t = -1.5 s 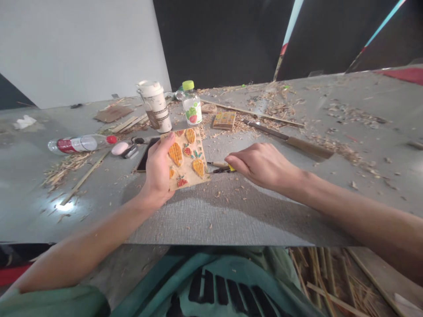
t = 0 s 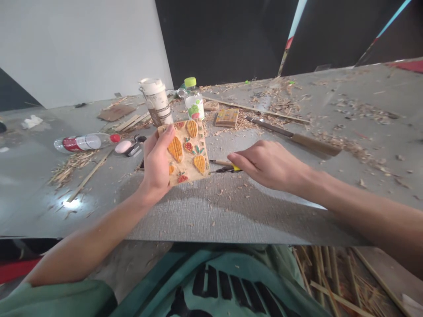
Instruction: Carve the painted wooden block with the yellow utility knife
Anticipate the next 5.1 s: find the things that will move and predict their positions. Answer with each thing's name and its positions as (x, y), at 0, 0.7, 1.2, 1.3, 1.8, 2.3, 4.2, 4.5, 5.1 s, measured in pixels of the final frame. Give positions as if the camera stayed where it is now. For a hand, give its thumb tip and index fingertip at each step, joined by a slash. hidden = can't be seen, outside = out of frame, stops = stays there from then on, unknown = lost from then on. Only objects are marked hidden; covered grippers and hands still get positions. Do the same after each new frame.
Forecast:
painted wooden block with orange fruit carvings: (186, 153) (185, 154) (186, 152) (186, 152) (185, 152) (186, 152) (197, 162) stops
yellow and black utility knife: (231, 168) (229, 166) (230, 162) (232, 159) (232, 168) (231, 172) (229, 177) (228, 176) (225, 174)
left hand: (174, 123)/(186, 128) (167, 127)/(180, 130) (172, 123)/(179, 134) (170, 124)/(178, 132) (167, 125)/(177, 132) (169, 125)/(178, 131) (200, 141)/(196, 150) unknown
right hand: (228, 155)/(255, 169) (232, 153)/(247, 167) (233, 150)/(247, 165) (237, 147)/(253, 161) (229, 152)/(257, 168) (226, 160)/(249, 172) (221, 185)/(230, 173) stops

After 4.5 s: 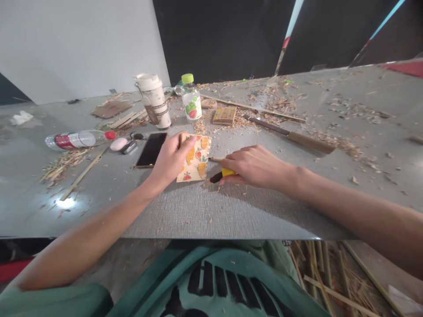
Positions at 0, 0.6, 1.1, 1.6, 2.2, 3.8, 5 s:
painted wooden block with orange fruit carvings: (194, 159) (195, 158) (192, 156) (192, 156) (193, 155) (190, 139) (199, 155)
yellow and black utility knife: (225, 173) (222, 172) (220, 169) (219, 169) (218, 169) hidden (233, 160)
right hand: (218, 183)/(226, 169) (216, 183)/(228, 170) (213, 179)/(222, 169) stops

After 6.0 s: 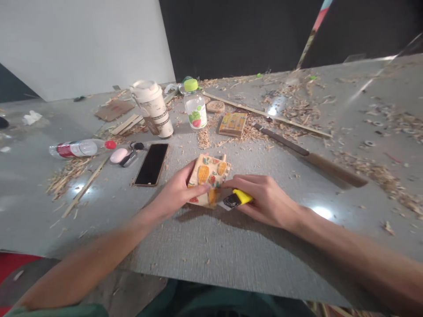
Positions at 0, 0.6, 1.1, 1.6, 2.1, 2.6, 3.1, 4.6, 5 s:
painted wooden block with orange fruit carvings: (209, 180) (209, 182) (208, 181) (207, 180) (206, 179) (196, 186) (209, 185) (208, 189) (205, 194)
yellow and black utility knife: (238, 198) (242, 187) (243, 186) (242, 186) (241, 186) (240, 180) (238, 189) (231, 190) (230, 189)
left hand: (214, 183)/(211, 164) (209, 185)/(210, 162) (209, 181)/(205, 172) (209, 182)/(208, 173) (207, 181)/(205, 175) (199, 185)/(201, 172) (208, 183)/(203, 180) (207, 186)/(204, 185) (207, 191)/(205, 189)
right hand: (230, 201)/(221, 187) (232, 192)/(236, 183) (231, 190)/(236, 183) (232, 191)/(236, 186) (232, 191)/(234, 185) (242, 180)/(258, 187) (233, 178)/(259, 196) (234, 178)/(249, 191) (232, 178)/(245, 190)

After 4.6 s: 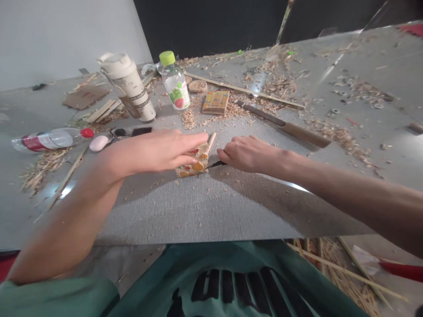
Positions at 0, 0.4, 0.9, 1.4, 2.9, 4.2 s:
painted wooden block with orange fruit carvings: (194, 160) (191, 165) (193, 167) (191, 168) (189, 161) (202, 152)
yellow and black utility knife: (217, 164) (216, 163) (218, 163) (217, 163) (213, 161) (236, 142)
left hand: (192, 158)/(189, 157) (193, 163)/(191, 160) (193, 164)/(190, 159) (193, 164)/(188, 158) (192, 159)/(191, 157) (208, 159)/(206, 159)
right hand: (219, 153)/(233, 163) (217, 152)/(230, 163) (217, 152)/(230, 163) (215, 152)/(227, 162) (210, 161)/(210, 154) (217, 150)/(216, 150)

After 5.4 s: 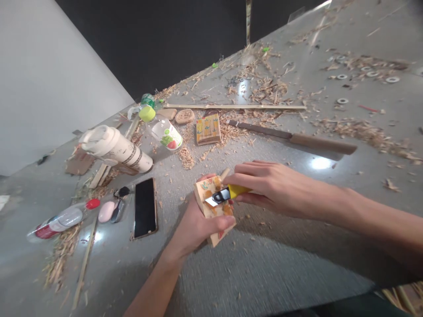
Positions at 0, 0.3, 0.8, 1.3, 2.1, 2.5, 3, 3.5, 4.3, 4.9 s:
painted wooden block with orange fruit carvings: (214, 208) (215, 210) (214, 207) (216, 218) (220, 224) (229, 229) (232, 235) (246, 250) (237, 243) (224, 225)
yellow and black utility knife: (228, 194) (225, 202) (223, 204) (223, 204) (241, 191) (238, 214) (240, 221) (258, 160) (242, 216) (236, 209)
left hand: (236, 217)/(214, 173) (238, 219)/(216, 175) (235, 215)/(214, 178) (227, 210)/(210, 182) (215, 214)/(219, 186) (244, 247)/(231, 191) (255, 248)/(250, 219) (271, 284)/(262, 230) (260, 258)/(257, 241) (237, 227)/(234, 204)
right hand: (235, 197)/(224, 190) (233, 208)/(226, 199) (231, 209)/(225, 198) (230, 209)/(226, 198) (245, 183)/(251, 184) (236, 199)/(254, 209) (236, 201)/(257, 214) (260, 143)/(288, 172) (239, 185)/(260, 203) (232, 189)/(254, 205)

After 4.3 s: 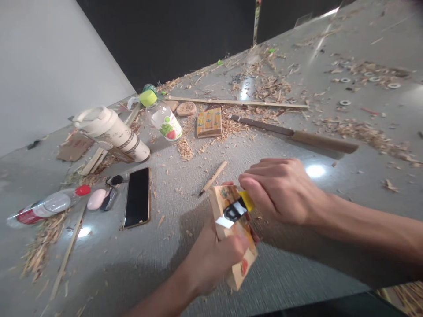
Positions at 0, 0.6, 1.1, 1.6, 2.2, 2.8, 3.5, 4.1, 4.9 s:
painted wooden block with orange fruit carvings: (233, 233) (221, 216) (233, 233) (223, 219) (223, 227) (223, 218) (232, 229) (224, 224) (225, 223)
yellow and black utility knife: (241, 206) (234, 199) (254, 143) (234, 200) (233, 189) (237, 195) (234, 197) (233, 198) (241, 163)
left hand: (258, 248)/(255, 233) (235, 217)/(232, 197) (258, 258)/(246, 205) (238, 229)/(238, 211) (240, 237)/(239, 215) (236, 220)/(233, 197) (253, 244)/(251, 224) (238, 233)/(237, 214) (242, 233)/(237, 207)
right hand: (240, 172)/(259, 194) (232, 177)/(253, 196) (256, 127)/(280, 156) (231, 177)/(254, 195) (241, 156)/(258, 176) (228, 173)/(253, 192) (233, 169)/(255, 188) (230, 175)/(252, 193) (243, 142)/(267, 164)

